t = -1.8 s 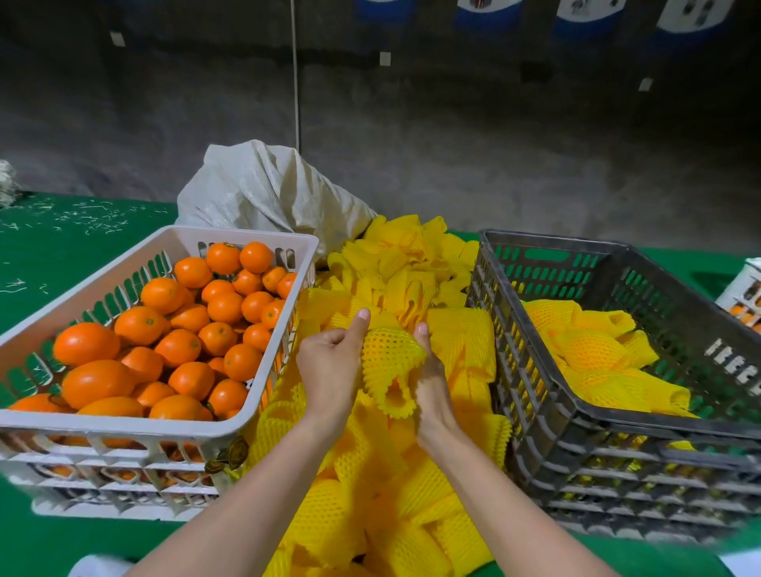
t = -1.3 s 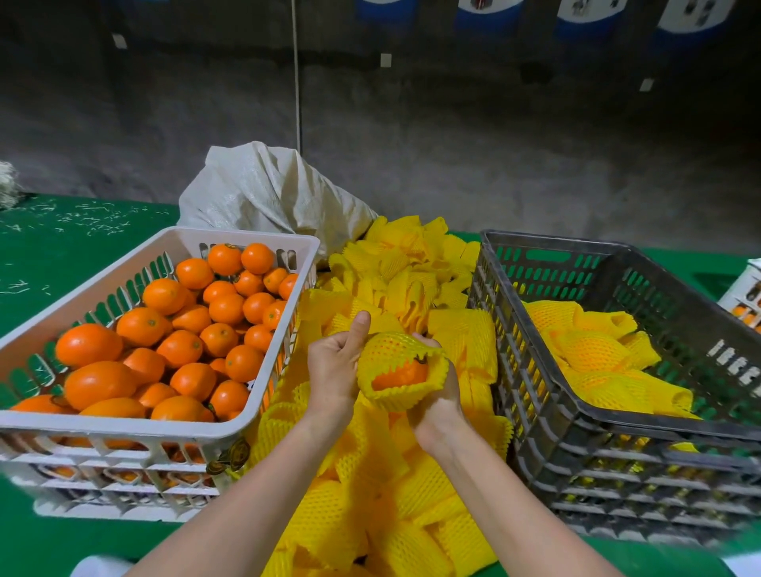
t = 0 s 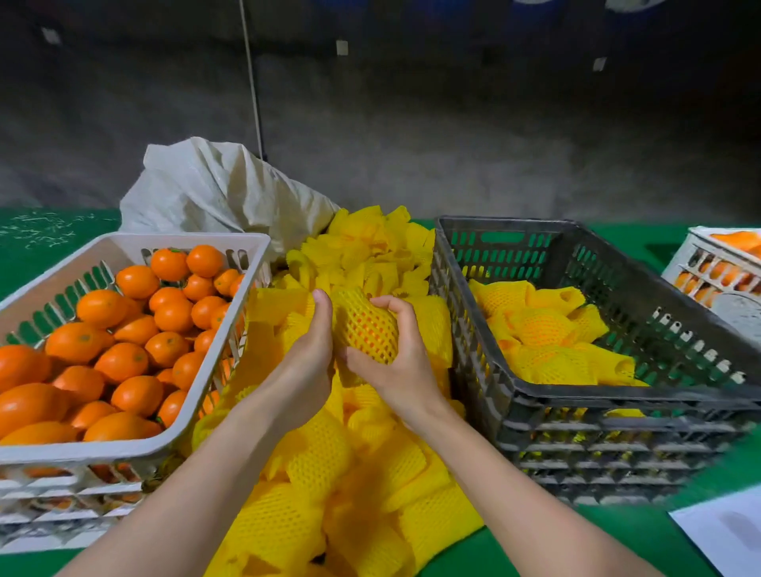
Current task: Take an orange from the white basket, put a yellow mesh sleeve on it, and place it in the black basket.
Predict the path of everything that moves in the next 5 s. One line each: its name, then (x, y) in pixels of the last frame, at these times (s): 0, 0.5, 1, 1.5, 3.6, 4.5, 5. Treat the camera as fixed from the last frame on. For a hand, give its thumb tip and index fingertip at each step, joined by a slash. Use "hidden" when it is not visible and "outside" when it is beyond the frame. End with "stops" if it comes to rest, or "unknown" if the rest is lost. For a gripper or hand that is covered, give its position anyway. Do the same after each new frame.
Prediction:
orange: (370, 332) (528, 262) (499, 316) stops
yellow mesh sleeve: (365, 330) (524, 262) (487, 304) (498, 301) stops
orange: (222, 318) hidden hidden hidden (187, 288) (242, 305) (306, 331)
yellow mesh sleeve: hidden hidden hidden hidden (129, 384) (286, 340) (309, 359)
left hand: (328, 290)/(357, 300) (520, 304)/(518, 302) (507, 326)/(518, 305) (343, 300)/(345, 292) (209, 295)/(202, 272) (239, 291)/(268, 280) (293, 299)/(330, 325)
right hand: (338, 350)/(367, 303) (500, 268)/(523, 245) (484, 306)/(476, 278) (364, 314)/(356, 298) (147, 346)/(152, 340) (291, 299)/(295, 293) (339, 296)/(345, 325)

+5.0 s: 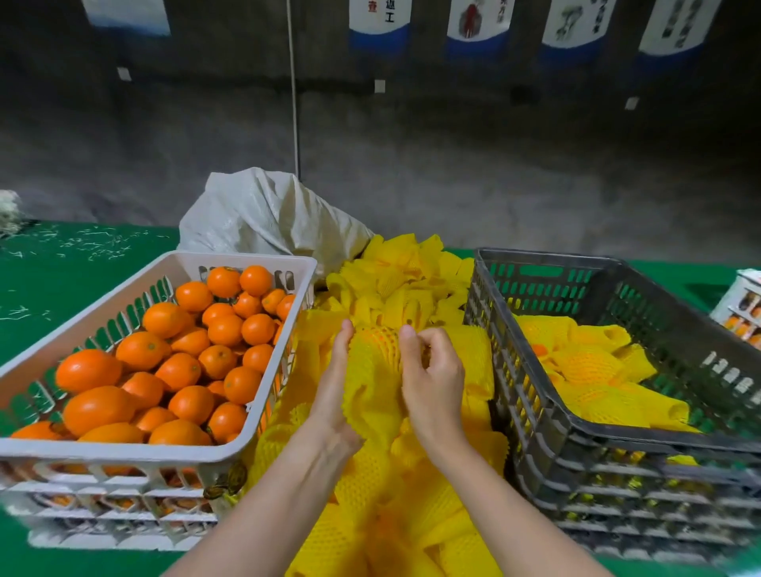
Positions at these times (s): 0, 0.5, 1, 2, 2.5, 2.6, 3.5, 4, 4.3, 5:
orange: (377, 355) (384, 375) (396, 363) (404, 379) (420, 380) (438, 367) (580, 300) (565, 315) (556, 323) (556, 323)
yellow mesh sleeve: (373, 381) (395, 380) (398, 368) (402, 380) (414, 382) (430, 367) (570, 298) (560, 308) (555, 313) (555, 313)
left hand: (357, 323)/(396, 349) (374, 328)/(407, 348) (348, 323)/(375, 344) (400, 331)/(425, 357) (408, 334)/(420, 334) (405, 316)/(436, 326) (560, 330)/(554, 344) (561, 312)/(562, 320) (434, 307)/(448, 304) (302, 340)/(293, 325)
right hand: (406, 323)/(407, 351) (402, 333)/(403, 360) (412, 319)/(400, 325) (426, 342)/(418, 349) (392, 389)/(403, 323) (410, 387)/(423, 317) (558, 308)/(577, 288) (551, 262)/(554, 251) (456, 266)/(450, 252) (370, 339)/(379, 320)

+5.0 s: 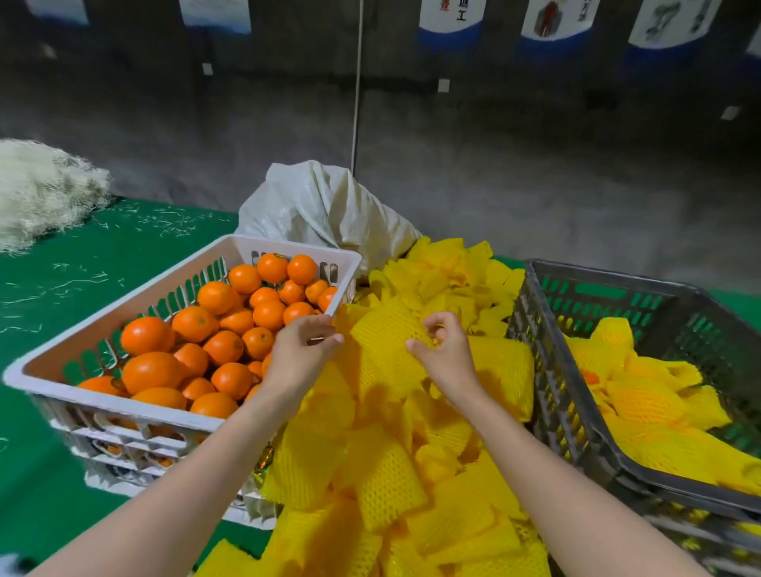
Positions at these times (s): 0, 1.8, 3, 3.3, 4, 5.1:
orange: hidden (269, 301) (425, 370) (426, 366) (424, 391) (425, 403)
yellow mesh sleeve: (391, 343) (264, 342) (442, 412) (448, 402) (428, 394) (427, 402)
left hand: (340, 334)/(333, 318) (284, 305)/(272, 290) (418, 352)/(444, 362) (430, 357)/(440, 339) (414, 341)/(443, 361) (436, 337)/(435, 366)
right hand: (407, 341)/(418, 324) (297, 317)/(282, 296) (457, 358)/(447, 355) (481, 338)/(462, 341) (451, 340)/(457, 384) (442, 356)/(408, 358)

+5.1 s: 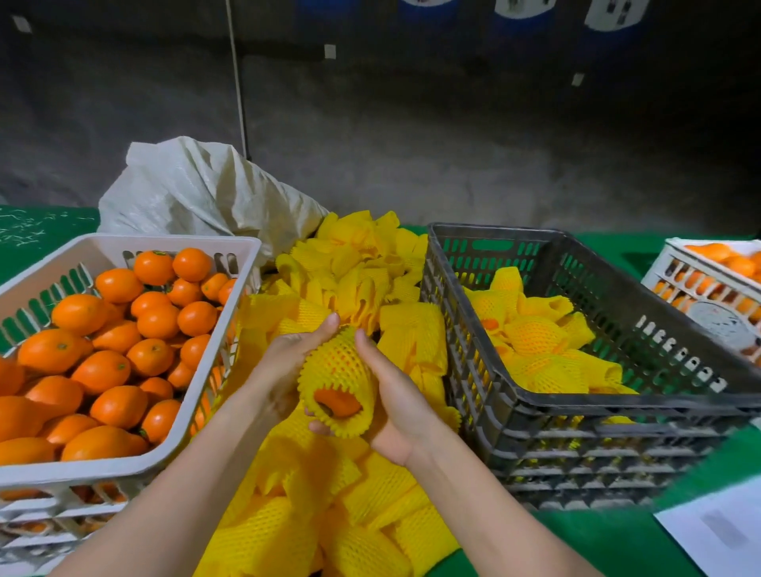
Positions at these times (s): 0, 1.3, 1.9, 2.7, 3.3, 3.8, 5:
orange: (338, 383) (462, 291) (466, 286) stops
yellow mesh sleeve: (338, 382) (460, 288) stops
orange: (102, 447) (102, 447) (102, 447) (102, 447) (91, 440) (82, 434) (179, 314)
yellow mesh sleeve: hidden hidden hidden (302, 347) (218, 296) (117, 385) (235, 357)
left hand: (340, 314)/(343, 343) (495, 324)/(500, 314) (356, 297)/(359, 289) (294, 345)/(292, 334) (192, 286)/(200, 288) (107, 409)/(117, 396) (207, 315)/(199, 284)
right hand: (345, 333)/(314, 341) (454, 284)/(466, 252) (373, 246)/(372, 230) (322, 315)/(311, 298) (255, 263)/(253, 272) (133, 337)/(138, 338) (235, 309)/(227, 322)

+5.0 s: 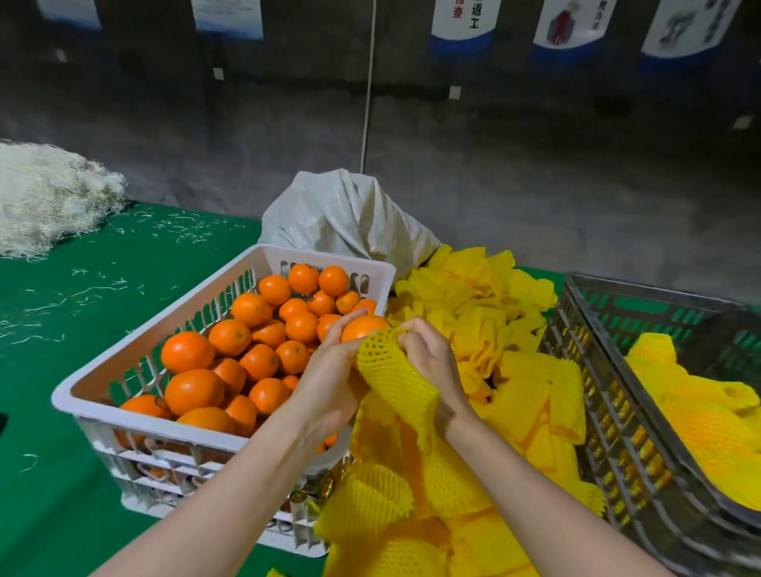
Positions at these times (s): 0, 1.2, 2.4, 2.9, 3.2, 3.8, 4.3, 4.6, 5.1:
orange: (365, 333) (421, 375) (447, 388) (472, 375) (539, 370) (658, 380) (650, 384) (650, 384) hidden
yellow mesh sleeve: (400, 381) (414, 371) (443, 390) (465, 374) (527, 366) (646, 376) (646, 383) stops
yellow mesh sleeve: hidden hidden hidden hidden hidden hidden hidden (473, 432) (428, 385)
left hand: (384, 338)/(377, 307) (392, 322)/(415, 337) (456, 341)/(475, 360) (458, 329)/(475, 337) (475, 322)/(502, 343) (640, 394)/(653, 389) (497, 339)/(515, 344) (426, 351)/(441, 352) (433, 385)/(441, 366)
right hand: (401, 335)/(400, 347) (441, 317)/(404, 335) (456, 334)/(455, 354) (446, 370)/(459, 323) (497, 383)/(507, 336) (627, 394)/(634, 347) (516, 367)/(510, 349) (484, 437)/(485, 425) (441, 373)/(442, 325)

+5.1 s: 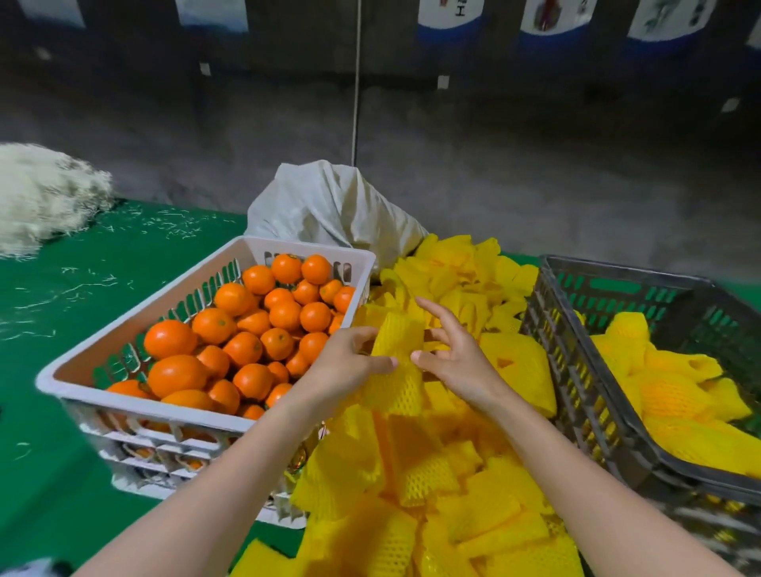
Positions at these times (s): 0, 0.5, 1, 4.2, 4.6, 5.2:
orange: (170, 340) (170, 340) (166, 344) (432, 361) (437, 368) (442, 361)
yellow mesh sleeve: (395, 360) (281, 350) (239, 378) (433, 361) (442, 368) (442, 376)
left hand: (400, 360)/(407, 342) (245, 312)/(255, 323) (182, 330)/(184, 310) (393, 312)/(391, 352) (413, 307)/(420, 341) (433, 314)/(450, 330)
right hand: (408, 349)/(408, 304) (291, 313)/(291, 301) (248, 342)/(246, 336) unknown

